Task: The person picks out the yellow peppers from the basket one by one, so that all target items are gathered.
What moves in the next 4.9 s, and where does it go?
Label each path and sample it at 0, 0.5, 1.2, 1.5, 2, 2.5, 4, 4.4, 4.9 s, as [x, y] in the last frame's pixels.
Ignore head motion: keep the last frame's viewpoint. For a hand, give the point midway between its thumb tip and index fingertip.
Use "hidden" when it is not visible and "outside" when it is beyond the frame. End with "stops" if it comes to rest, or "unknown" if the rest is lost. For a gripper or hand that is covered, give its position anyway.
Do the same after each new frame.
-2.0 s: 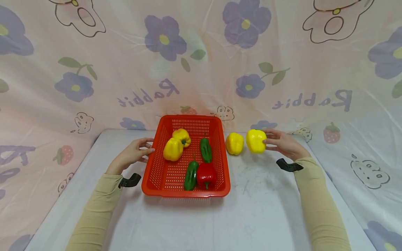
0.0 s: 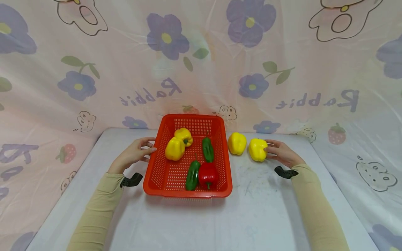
right hand: [267, 145] [266, 144] [266, 141] [266, 140] [270, 139] [275, 137] [260, 124] [254, 124] [244, 126]

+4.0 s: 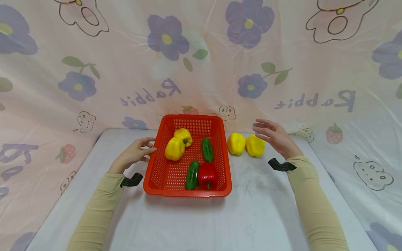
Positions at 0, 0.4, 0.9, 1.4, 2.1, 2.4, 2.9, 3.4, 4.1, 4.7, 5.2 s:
right hand: [259, 124] [253, 124] [243, 126] [231, 128] [213, 132] [208, 133] [200, 133] [192, 136] [187, 137] [184, 140] [183, 140]

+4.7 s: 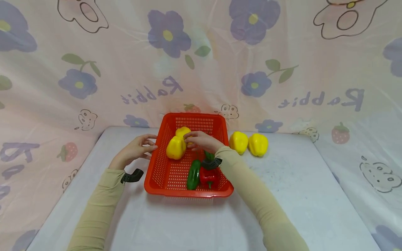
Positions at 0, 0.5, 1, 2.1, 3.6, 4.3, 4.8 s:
yellow bell pepper: [176, 148] [176, 148] [176, 147] [174, 154] [173, 161] [174, 171] [174, 171]
right hand: [185, 139] [184, 139] [184, 139] [182, 143] [180, 154] [179, 157] [177, 161]

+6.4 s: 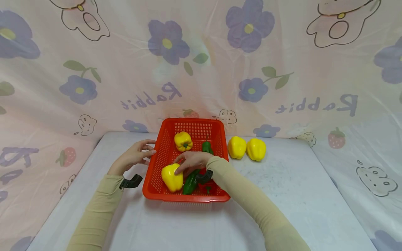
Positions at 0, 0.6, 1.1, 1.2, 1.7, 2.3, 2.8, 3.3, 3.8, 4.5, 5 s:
yellow bell pepper: [172, 177] [173, 166] [186, 153] [188, 151] [202, 145] [213, 141] [221, 139] [233, 139] [244, 139] [248, 146] [248, 154]
right hand: [174, 170] [176, 159] [189, 148] [192, 146] [206, 138] [218, 136] [228, 132] [240, 133] [252, 133] [256, 139] [256, 148]

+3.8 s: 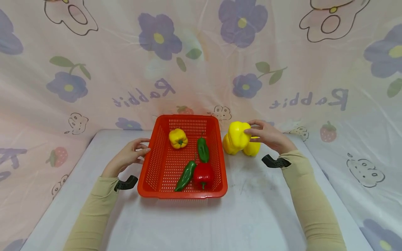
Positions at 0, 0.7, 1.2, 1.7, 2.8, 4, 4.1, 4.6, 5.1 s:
yellow bell pepper: [239, 135] [242, 142] [243, 150] [241, 159] [237, 170] stops
right hand: [247, 129] [251, 135] [250, 144] [249, 152] [243, 162] [244, 160] [245, 159] [250, 155] [251, 147]

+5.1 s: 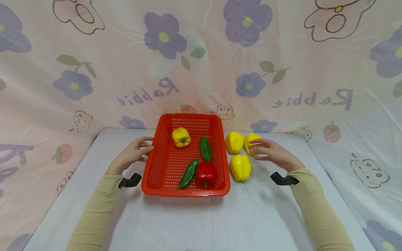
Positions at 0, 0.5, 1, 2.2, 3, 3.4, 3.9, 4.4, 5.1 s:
right hand: [254, 147] [249, 141] [240, 136] [212, 137] [199, 133] [197, 131] [195, 131] [190, 134] [190, 134]

